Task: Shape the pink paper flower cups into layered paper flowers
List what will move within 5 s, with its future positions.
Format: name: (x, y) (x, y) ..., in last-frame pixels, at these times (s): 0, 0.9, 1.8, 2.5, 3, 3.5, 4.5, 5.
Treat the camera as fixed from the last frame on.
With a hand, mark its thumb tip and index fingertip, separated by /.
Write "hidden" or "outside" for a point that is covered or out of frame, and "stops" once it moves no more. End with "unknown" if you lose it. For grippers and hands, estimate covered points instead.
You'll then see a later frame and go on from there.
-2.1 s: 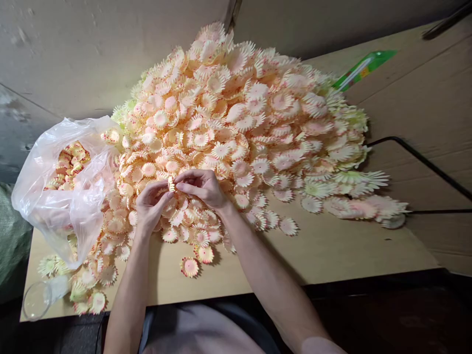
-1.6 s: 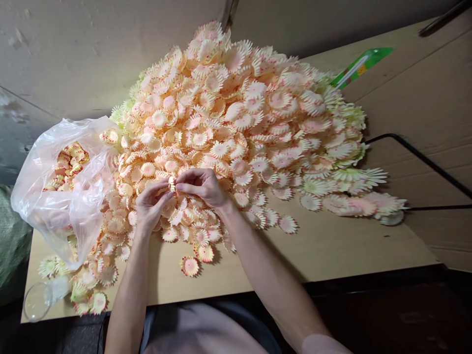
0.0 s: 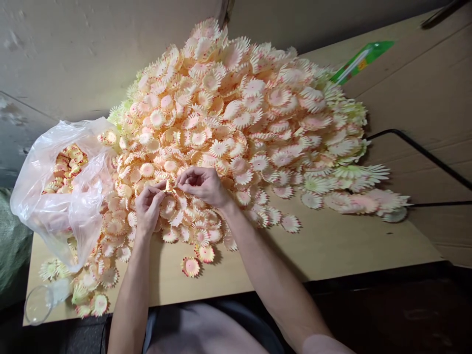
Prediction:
left hand: (163, 192)/(163, 197) (171, 196)/(169, 192) (155, 186)/(154, 195) (166, 192)/(165, 185) (165, 190)/(169, 187) (165, 190)/(169, 187) (167, 191)/(164, 182) (165, 195)/(166, 193)
right hand: (177, 189)/(180, 186) (171, 195)/(174, 196) (172, 188)/(176, 192) (168, 189)/(169, 193) stops

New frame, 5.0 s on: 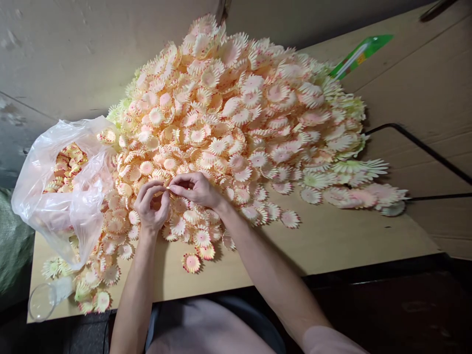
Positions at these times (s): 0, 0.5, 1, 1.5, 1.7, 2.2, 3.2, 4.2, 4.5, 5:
left hand: (165, 193)/(166, 191) (166, 193)/(167, 192) (160, 191)/(161, 190) (160, 188)/(157, 189) (162, 190)/(162, 188) (165, 190)/(161, 188) (167, 190)/(163, 188) (168, 191)/(165, 189) stops

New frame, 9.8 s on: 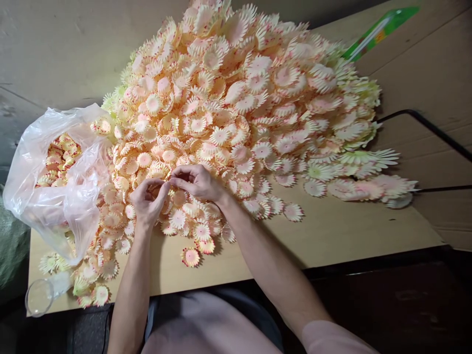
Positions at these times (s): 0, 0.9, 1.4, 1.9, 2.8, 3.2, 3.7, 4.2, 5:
left hand: (167, 185)/(163, 184) (152, 177)/(153, 183) (163, 182)/(163, 182) (161, 180)/(161, 182) (170, 184)/(165, 187) (164, 182)/(166, 183) (163, 181)/(165, 183) (166, 184)/(168, 181) (168, 183)/(162, 179)

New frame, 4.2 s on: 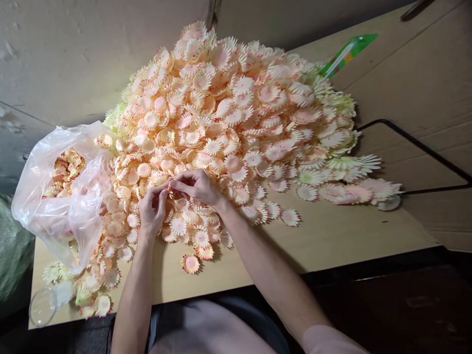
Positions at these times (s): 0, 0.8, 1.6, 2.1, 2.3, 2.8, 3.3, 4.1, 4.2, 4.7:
stack of pink paper flower cups: (169, 185) (165, 185) (185, 166) (166, 183) (164, 186) (172, 186) (168, 184) (176, 168) (172, 174) (165, 190)
left hand: (166, 192)/(167, 189) (168, 191)/(162, 187) (125, 190)/(132, 196) (162, 191)/(162, 189) (149, 187)/(152, 186) (164, 196)/(174, 192) (166, 192)/(161, 188) (150, 197)/(153, 195) (153, 198)/(158, 198) (165, 192)/(157, 182)
right hand: (170, 188)/(171, 191) (166, 190)/(166, 190) (187, 163)/(189, 168) (166, 193)/(171, 194) (170, 191)/(175, 192) (174, 188)/(181, 189) (172, 186)/(178, 192) (177, 177)/(183, 180) (175, 182)/(178, 185) (169, 201)/(170, 199)

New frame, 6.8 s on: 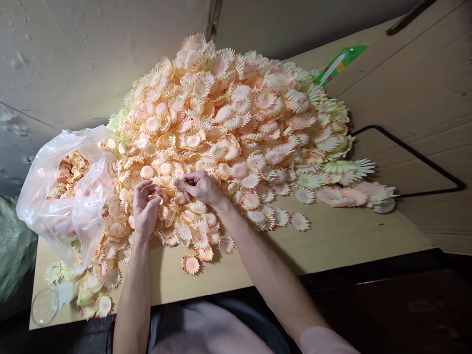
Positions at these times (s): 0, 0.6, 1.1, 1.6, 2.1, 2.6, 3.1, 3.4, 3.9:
stack of pink paper flower cups: (170, 183) (172, 192) (175, 183) (175, 183) (173, 188) (177, 178) (181, 183) (178, 240) (166, 264)
left hand: (160, 198)/(151, 185) (170, 195)/(168, 196) (151, 189)/(145, 188) (172, 200)/(156, 180) (183, 208)/(165, 179) (161, 194)/(151, 182) (144, 192)/(146, 195) (147, 192)/(139, 196) (160, 195)/(145, 181)
right hand: (172, 186)/(187, 196) (172, 196)/(190, 199) (176, 182)/(186, 194) (175, 184)/(182, 193) (174, 193)/(176, 194) (180, 177)/(179, 185) (185, 188)/(184, 180) (181, 247)/(178, 238) (161, 202)/(171, 202)

